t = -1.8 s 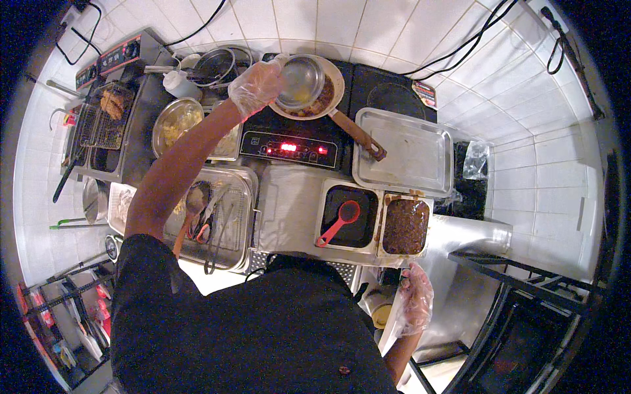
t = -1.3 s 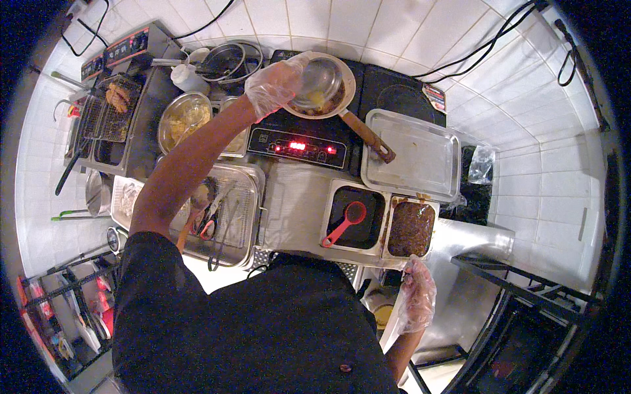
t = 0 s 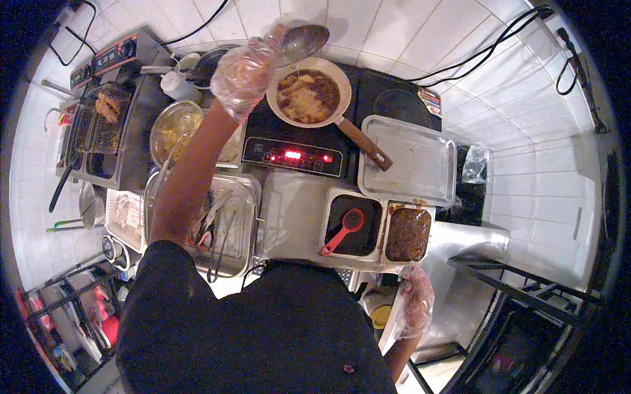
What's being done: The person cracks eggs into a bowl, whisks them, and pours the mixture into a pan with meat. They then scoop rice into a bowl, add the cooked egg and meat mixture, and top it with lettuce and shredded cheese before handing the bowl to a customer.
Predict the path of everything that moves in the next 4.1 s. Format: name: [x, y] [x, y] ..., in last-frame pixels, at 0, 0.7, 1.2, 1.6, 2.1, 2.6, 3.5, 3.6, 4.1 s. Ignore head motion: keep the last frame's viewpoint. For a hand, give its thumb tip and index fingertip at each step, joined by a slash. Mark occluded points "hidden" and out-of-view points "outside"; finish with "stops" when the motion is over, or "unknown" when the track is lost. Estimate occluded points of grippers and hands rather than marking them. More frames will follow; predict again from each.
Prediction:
small steel bowl: [301, 44] [273, 68] [279, 197] [295, 209] [293, 216] stops
flat rectangular metal tray: [407, 162] [407, 162] [407, 162] [428, 169] [458, 133] [316, 96] [290, 88] stops
left hand: [268, 60]/[272, 40] [260, 64]/[265, 43] [268, 218]/[264, 209] [299, 235]/[292, 228] [258, 240]/[257, 232] [231, 248]/[229, 238] [199, 172]/[240, 157] [215, 153]/[270, 141] [404, 308]/[411, 312]
right hand: [420, 274]/[414, 267] [427, 267]/[422, 259] [445, 185]/[443, 185] [461, 189]/[455, 187] [476, 178]/[475, 174] [369, 129]/[375, 118] [425, 207]/[428, 193] [432, 271]/[438, 255] [355, 356]/[374, 354]

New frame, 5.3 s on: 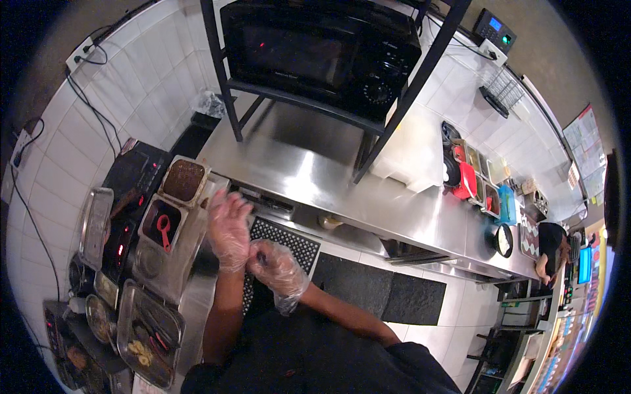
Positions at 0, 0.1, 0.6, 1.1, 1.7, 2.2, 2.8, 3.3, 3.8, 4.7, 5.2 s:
left hand: [218, 209]/[222, 191] [238, 216]/[249, 189] [319, 318]/[306, 294] [198, 269]/[221, 258] [191, 361]/[201, 343] outside [114, 348]/[112, 337] [164, 226]/[168, 216] [164, 117]/[166, 105] [183, 119]/[181, 112] [163, 133]/[161, 133]
right hand: [250, 260]/[252, 255] [257, 269]/[255, 264] [248, 273]/[246, 265] [215, 311]/[212, 301] [195, 384]/[191, 371] outside [237, 256]/[232, 252] [191, 219]/[189, 200] [189, 109]/[190, 114] [186, 117]/[184, 123] [210, 157]/[208, 150]

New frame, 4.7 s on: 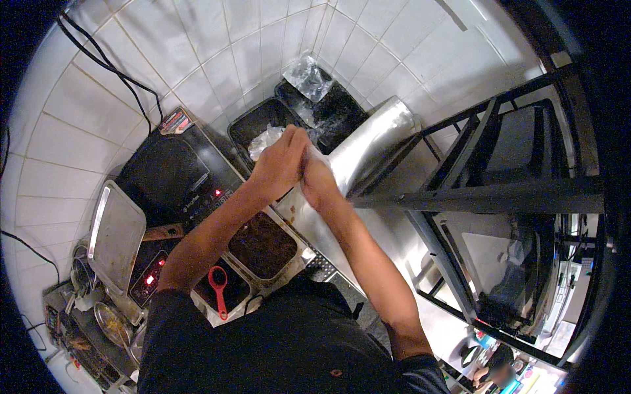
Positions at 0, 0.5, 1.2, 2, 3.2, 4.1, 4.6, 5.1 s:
white rice paddle: hidden hidden hidden hidden [475, 298] [483, 310] [467, 355] [471, 355]
left hand: [298, 153]/[300, 141] [236, 104]/[232, 101] [263, 108]/[262, 103] [370, 367]/[377, 361] [467, 305]/[467, 301] [465, 324]/[474, 316] [460, 360]/[466, 355] [465, 361]/[470, 355]
right hand: [301, 146]/[291, 147] [336, 272]/[333, 255] [346, 351]/[342, 347] [356, 364]/[362, 352] [419, 384]/[415, 384] [455, 359]/[449, 359] [459, 356]/[456, 352] [457, 355]/[456, 349]

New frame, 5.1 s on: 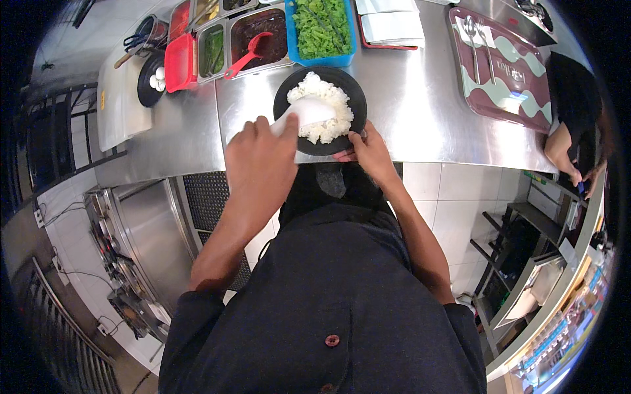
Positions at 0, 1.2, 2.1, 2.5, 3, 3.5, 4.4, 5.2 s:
white rice paddle: [304, 113] [308, 87] [300, 95] [299, 105] [290, 107] [275, 111] [266, 116] [261, 117]
black bowl of rice: [320, 110] [320, 108] [317, 108] [319, 109] [310, 111] [300, 111] [279, 115] [279, 116]
left hand: [286, 143]/[299, 115] [286, 115]/[297, 91] [286, 134]/[287, 107] [292, 151]/[290, 119] [284, 154]/[282, 124] [277, 155]/[273, 129] [272, 158]/[263, 135] [261, 159]/[256, 142]
right hand: [351, 132]/[350, 121] [352, 136]/[343, 125] [350, 137]/[341, 129] [334, 141]/[340, 132] [348, 125]/[341, 116] [323, 140]/[315, 136] [305, 144]/[296, 145] [309, 138]/[303, 142]

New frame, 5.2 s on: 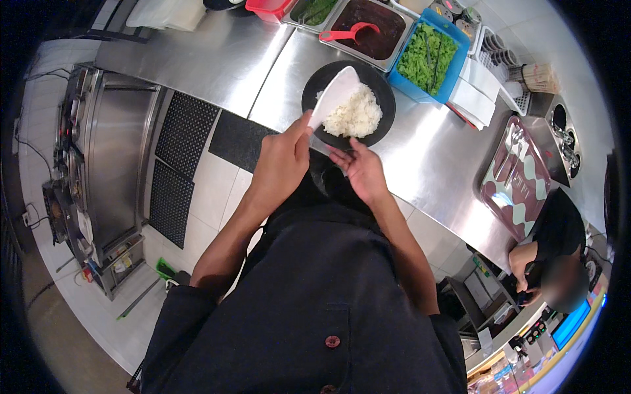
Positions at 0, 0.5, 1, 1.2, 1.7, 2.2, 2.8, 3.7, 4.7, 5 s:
white rice paddle: [334, 96] [339, 107] [334, 109] [343, 110] [331, 122] [344, 109] [346, 106] [336, 93] [325, 117] [314, 119]
left hand: [309, 133]/[311, 114] [314, 132]/[318, 128] [310, 129]/[310, 117] [308, 144]/[318, 119] [307, 147]/[322, 123] [323, 134]/[325, 113] [317, 133]/[331, 110] [311, 119]/[325, 95] [288, 157]/[294, 129] [285, 147]/[285, 137]
right hand: [352, 140]/[341, 138] [359, 143]/[353, 146] [358, 143]/[350, 142] [359, 143]/[352, 143] [358, 144]/[351, 145] [356, 144]/[350, 144] [357, 144]/[349, 141] stops

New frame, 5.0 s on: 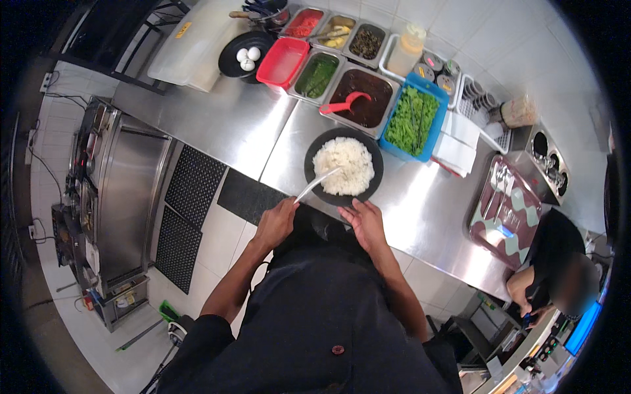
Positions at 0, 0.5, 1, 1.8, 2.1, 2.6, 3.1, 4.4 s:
flat rectangular metal tray: hidden hidden [63, 158] [63, 158] [63, 158] [64, 146] [67, 149] [90, 107]
white rice paddle: [317, 182] [278, 70] hidden hidden hidden hidden hidden hidden
black bowl of rice: [343, 166] [364, 168] hidden hidden hidden hidden hidden hidden
left hand: [293, 206]/[293, 197] [267, 86]/[267, 75] [198, 239]/[199, 239] [139, 219]/[146, 221] [80, 177]/[83, 174] [71, 167]/[72, 166] [78, 171]/[79, 169] [106, 129]/[108, 130]
right hand: [356, 199]/[351, 198] [379, 227]/[378, 220] [231, 156]/[231, 155] [90, 177]/[92, 178] [118, 148]/[119, 147] [145, 139]/[151, 139] [156, 145]/[161, 145] [100, 100]/[98, 100]

